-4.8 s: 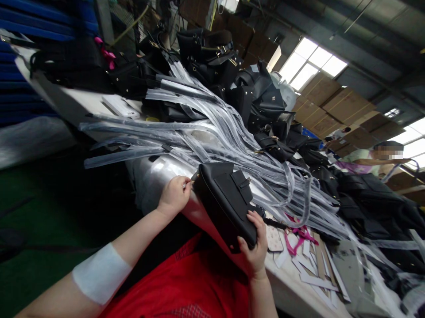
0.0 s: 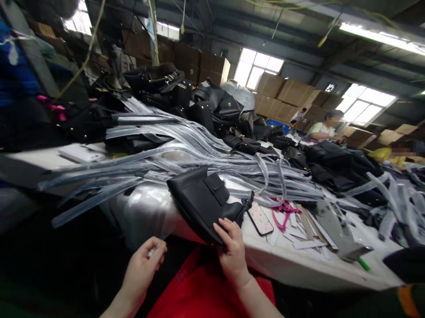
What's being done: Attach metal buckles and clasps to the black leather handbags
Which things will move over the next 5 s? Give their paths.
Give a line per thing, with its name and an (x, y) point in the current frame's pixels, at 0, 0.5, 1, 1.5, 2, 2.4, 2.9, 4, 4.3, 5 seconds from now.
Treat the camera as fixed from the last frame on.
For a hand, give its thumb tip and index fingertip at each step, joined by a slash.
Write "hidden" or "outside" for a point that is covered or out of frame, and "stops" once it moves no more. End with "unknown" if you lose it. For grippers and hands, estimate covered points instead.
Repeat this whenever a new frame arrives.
black leather handbag: (203, 203) (205, 207) (207, 207) (191, 288) (184, 315) outside (168, 311) outside outside outside
small silver hand tool: (151, 253) (139, 247) hidden hidden hidden hidden hidden hidden hidden (115, 310)
left hand: (169, 242)/(163, 255) (155, 236)/(156, 230) (128, 247)/(136, 238) (146, 251)/(152, 243) (191, 271)/(181, 288) (174, 260)/(175, 275) (155, 295)/(150, 311) outside/(157, 303) outside/(155, 306) (146, 295)/(150, 290)
right hand: (221, 242)/(214, 226) (230, 228)/(225, 216) (227, 175)/(226, 179) (197, 255)/(207, 254) (189, 297)/(197, 294) (178, 299)/(191, 313) outside (165, 307)/(166, 305) (163, 309)/(164, 309) (158, 315)/outside

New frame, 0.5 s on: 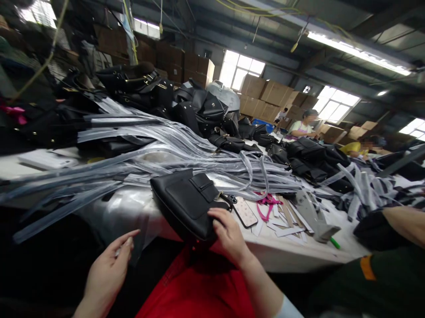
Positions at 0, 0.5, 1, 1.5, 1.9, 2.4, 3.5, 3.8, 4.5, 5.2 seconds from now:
black leather handbag: (188, 205) (192, 205) (171, 280) (163, 307) (156, 316) (148, 307) outside outside outside outside
small silver hand tool: (118, 252) hidden hidden hidden hidden hidden hidden hidden (89, 316) (122, 297)
left hand: (136, 239)/(137, 233) (105, 252)/(114, 243) (122, 251)/(129, 243) (171, 265)/(162, 283) (153, 257)/(156, 272) (133, 293)/(130, 310) outside/(137, 302) outside/(134, 305) (125, 296)/(129, 290) (154, 281)/(148, 300)
right hand: (212, 222)/(209, 211) (211, 173)/(210, 177) (177, 249)/(188, 248) (167, 288)/(178, 286) (157, 293)/(173, 305) outside (145, 304)/(147, 303) (143, 306)/(145, 307) (138, 313)/outside (153, 283)/(152, 266)

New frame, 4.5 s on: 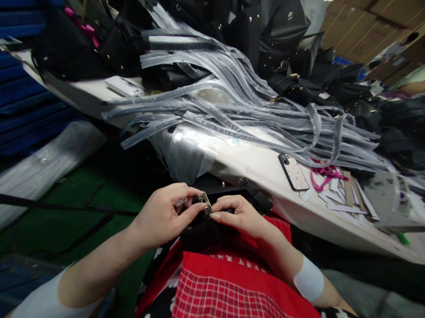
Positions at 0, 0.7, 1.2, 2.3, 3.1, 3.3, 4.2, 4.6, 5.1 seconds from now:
black leather handbag: (209, 225) (222, 225) (218, 218) (219, 217) (216, 212) (218, 213) stops
small silver hand tool: (181, 206) (198, 203) (208, 202) (213, 204) (212, 206) (213, 206) (217, 210) (217, 211) hidden
left hand: (202, 203)/(202, 201) (220, 202)/(214, 211) (225, 202)/(225, 208) (222, 199)/(221, 207) (229, 206)/(229, 214) (229, 206)/(230, 214) (230, 210)/(225, 218) (228, 209)/(224, 218) (227, 212)/(223, 220)
right hand: (211, 217)/(208, 219) (222, 203)/(218, 191) (224, 196)/(220, 198) (227, 195)/(223, 197) (227, 197)/(221, 197) (228, 197)/(221, 197) (224, 201)/(223, 205) (224, 202)/(222, 206) (221, 203)/(222, 208)

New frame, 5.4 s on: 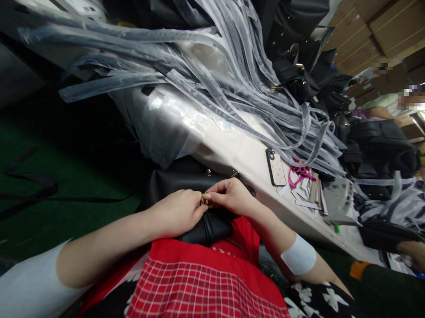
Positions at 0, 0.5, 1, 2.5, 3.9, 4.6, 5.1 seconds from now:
right hand: (203, 197)/(203, 200) (205, 196)/(202, 200) (201, 199)/(202, 202) (204, 196)/(201, 201) (208, 201)/(208, 200) (210, 197)/(207, 198) (208, 195)/(207, 188)

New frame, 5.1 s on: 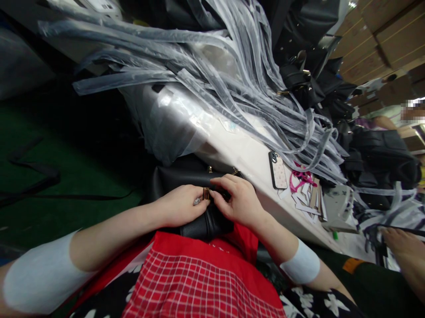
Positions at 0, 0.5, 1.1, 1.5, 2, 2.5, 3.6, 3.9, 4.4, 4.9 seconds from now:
black leather handbag: (197, 203) (196, 203) (197, 203) (198, 195) (198, 197) (197, 196) (219, 206) (219, 200) (213, 192) (210, 192)
small silver hand tool: (197, 201) (198, 201) (198, 201) hidden hidden hidden hidden hidden hidden (174, 160)
left hand: (209, 200)/(204, 208) (209, 201)/(203, 208) (206, 201)/(200, 207) (204, 196)/(203, 203) (207, 195)/(203, 203) (204, 192)/(202, 203) (153, 158)/(163, 153) (181, 167)/(169, 167) (198, 177)/(181, 170) (190, 162)/(180, 166)
right hand: (212, 193)/(211, 186) (213, 194)/(215, 197) (213, 204)/(208, 206) (211, 195)/(208, 196) (212, 189)/(211, 189) (216, 173)/(213, 177) (228, 251)/(216, 239) (212, 242)/(199, 228) (201, 174)/(201, 164) (199, 167)/(201, 175)

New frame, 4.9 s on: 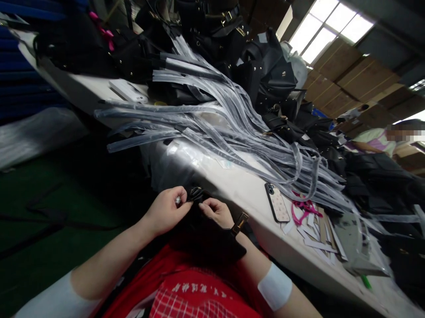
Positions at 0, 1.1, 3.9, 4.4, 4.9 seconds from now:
folded black strap with clasps: hidden hidden (282, 121) (277, 116) (316, 109)
right hand: (200, 206)/(202, 213) (203, 213)/(205, 219) (292, 153)/(292, 155) (280, 134)/(283, 125) (315, 125)/(313, 111)

